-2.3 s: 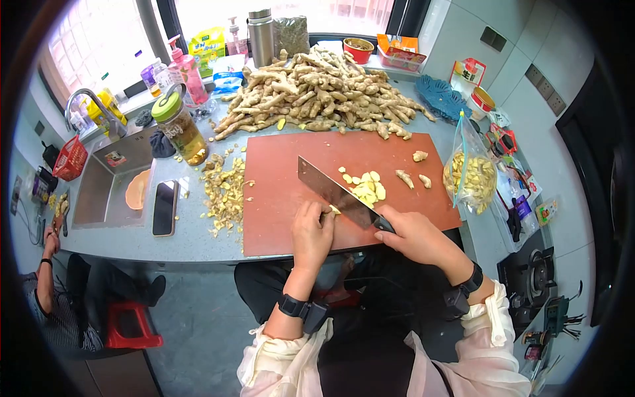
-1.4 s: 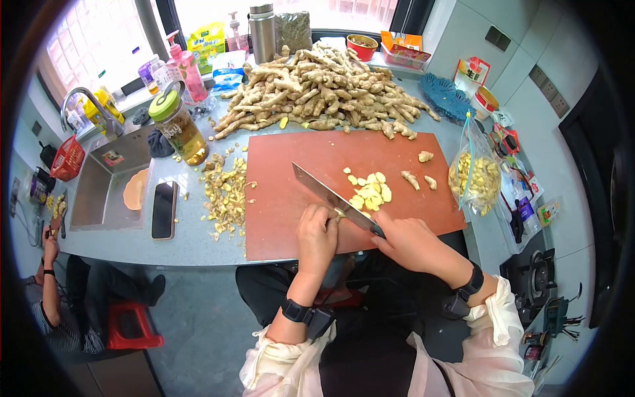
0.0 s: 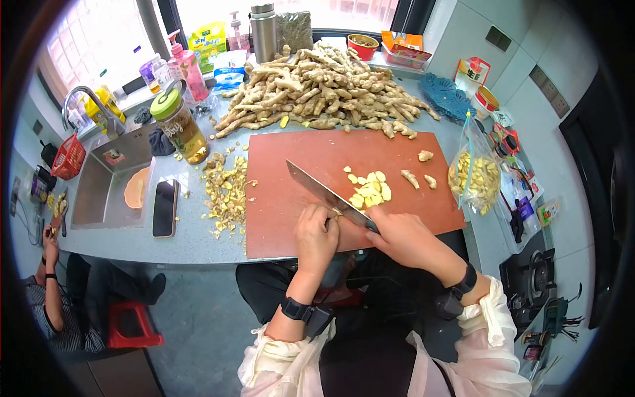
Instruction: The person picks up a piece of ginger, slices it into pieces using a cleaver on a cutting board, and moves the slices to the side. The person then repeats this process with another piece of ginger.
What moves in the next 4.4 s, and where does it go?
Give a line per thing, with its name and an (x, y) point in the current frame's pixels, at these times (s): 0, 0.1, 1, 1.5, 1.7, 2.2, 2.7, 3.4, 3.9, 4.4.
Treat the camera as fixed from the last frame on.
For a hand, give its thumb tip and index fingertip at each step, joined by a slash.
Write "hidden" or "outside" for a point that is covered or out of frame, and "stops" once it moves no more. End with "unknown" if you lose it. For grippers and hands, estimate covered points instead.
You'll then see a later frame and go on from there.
steel cleaver with black handle: (329, 196) (319, 190) (336, 196) (334, 191) (339, 193) (335, 193) (321, 181) (416, 170) (427, 171) (430, 170)
left hand: (332, 219)/(331, 216) (332, 219)/(331, 216) (332, 218)/(329, 217) (332, 218)/(331, 217) (333, 219)/(330, 218) (332, 218)/(330, 218) (331, 219)/(330, 218) (359, 227)/(353, 203) (345, 208)/(331, 187) (334, 172)/(332, 163)
right hand: (369, 233)/(377, 221) (356, 228)/(366, 218) (376, 237)/(381, 220) (367, 230)/(374, 217) (374, 235)/(380, 220) (373, 236)/(377, 218) (350, 221)/(357, 212) (421, 210)/(416, 202) (429, 210)/(423, 199) (431, 211)/(427, 204)

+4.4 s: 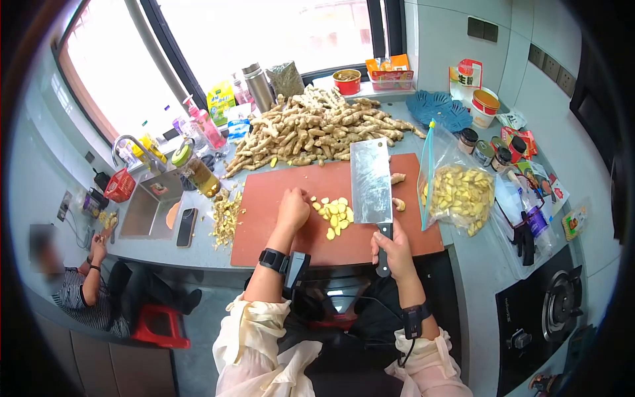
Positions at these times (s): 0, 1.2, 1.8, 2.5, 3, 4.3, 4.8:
steel cleaver with black handle: (373, 192) (423, 195) (414, 194) (400, 200) stops
knobby ginger piece: (398, 178) (395, 173) (286, 226) stops
left hand: (303, 201)/(304, 194) (391, 175)/(385, 171) (287, 229)/(281, 222) stops
right hand: (375, 232)/(375, 226) (405, 244)/(413, 232) (403, 237)/(421, 215) (392, 238)/(398, 229) (391, 238)/(396, 227) (392, 237)/(398, 233) (393, 236)/(399, 234)

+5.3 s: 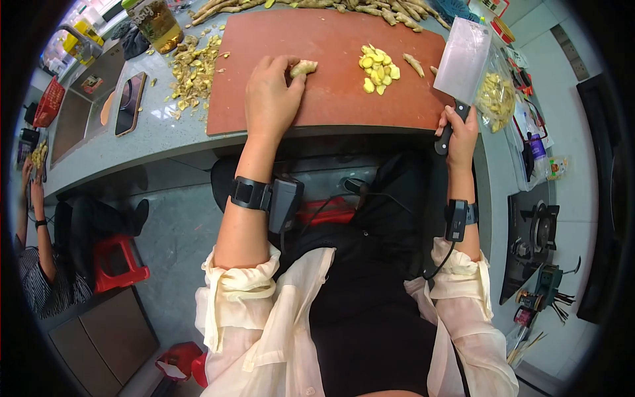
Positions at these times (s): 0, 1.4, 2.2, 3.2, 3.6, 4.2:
steel cleaver with black handle: (461, 69) (441, 51) (324, 43) (329, 38) (320, 49) (325, 39)
right hand: (448, 105)/(451, 105) (439, 101)/(441, 84) (374, 99)/(371, 77) (377, 96)/(376, 78) (361, 97)/(369, 84) (373, 96)/(375, 78)

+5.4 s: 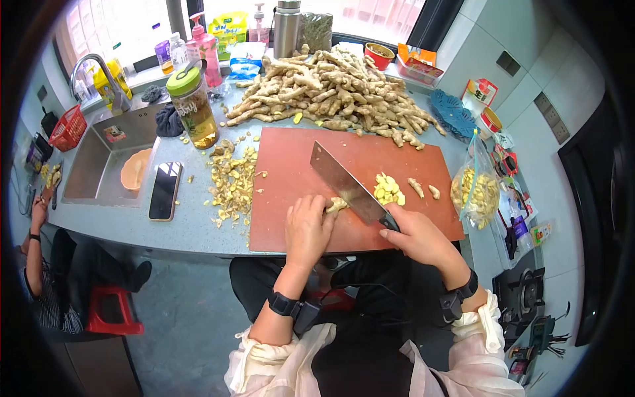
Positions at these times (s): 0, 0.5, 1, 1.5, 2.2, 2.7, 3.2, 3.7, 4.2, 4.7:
steel cleaver with black handle: (350, 186) (346, 180) (347, 187) (349, 182) (334, 174) (349, 182) (346, 183) (345, 185) (338, 175) (334, 173)
right hand: (383, 233)/(387, 217) (374, 227)/(378, 212) (376, 234)/(383, 222) (382, 234)/(384, 218) (361, 220)/(369, 208) (381, 233)/(386, 218) (379, 233)/(384, 218) (380, 232)/(384, 216) (368, 223)/(376, 210) (359, 218)/(365, 208)

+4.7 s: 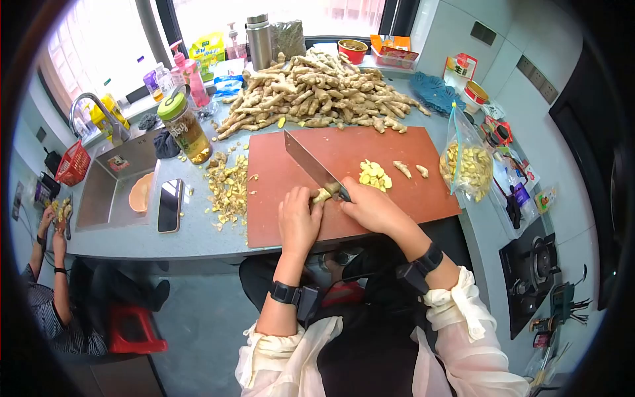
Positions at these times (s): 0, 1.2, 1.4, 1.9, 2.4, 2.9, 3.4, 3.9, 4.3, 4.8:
steel cleaver with black handle: (315, 166) (343, 184) (340, 183) (334, 181) (316, 171) (318, 163) (340, 164) (333, 175) (327, 173) (316, 168)
right hand: (344, 204)/(349, 194) (367, 226)/(370, 220) (366, 224)/(370, 218) (366, 222)/(374, 211) (346, 207)/(353, 197) (344, 195)/(346, 186) (369, 208)/(368, 201) (365, 217)/(370, 206) (362, 214)/(368, 202) (348, 205)/(352, 192)

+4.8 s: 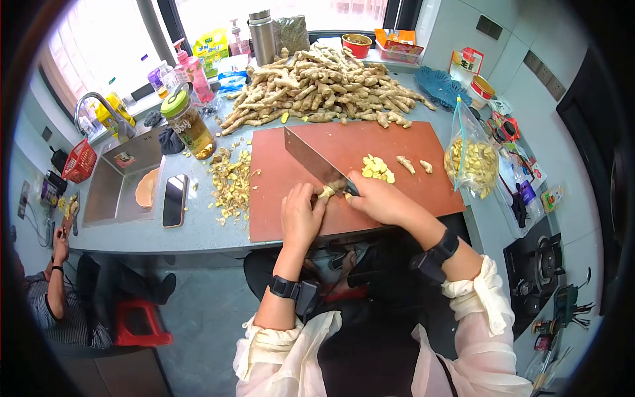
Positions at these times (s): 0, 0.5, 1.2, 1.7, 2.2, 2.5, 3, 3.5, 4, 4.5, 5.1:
steel cleaver with black handle: (317, 163) (319, 165) (332, 173) (325, 170) (327, 173) (320, 171) (328, 159) (326, 172) (317, 170) (331, 177) (331, 177)
right hand: (348, 201)/(354, 188) (348, 204)/(354, 192) (366, 210)/(363, 192) (359, 210)/(362, 193) (363, 209)/(363, 192) (352, 209)/(360, 197) (356, 203)/(362, 191) (359, 210)/(361, 195) (354, 208)/(361, 196) (366, 216)/(372, 203) (366, 218)/(372, 204)

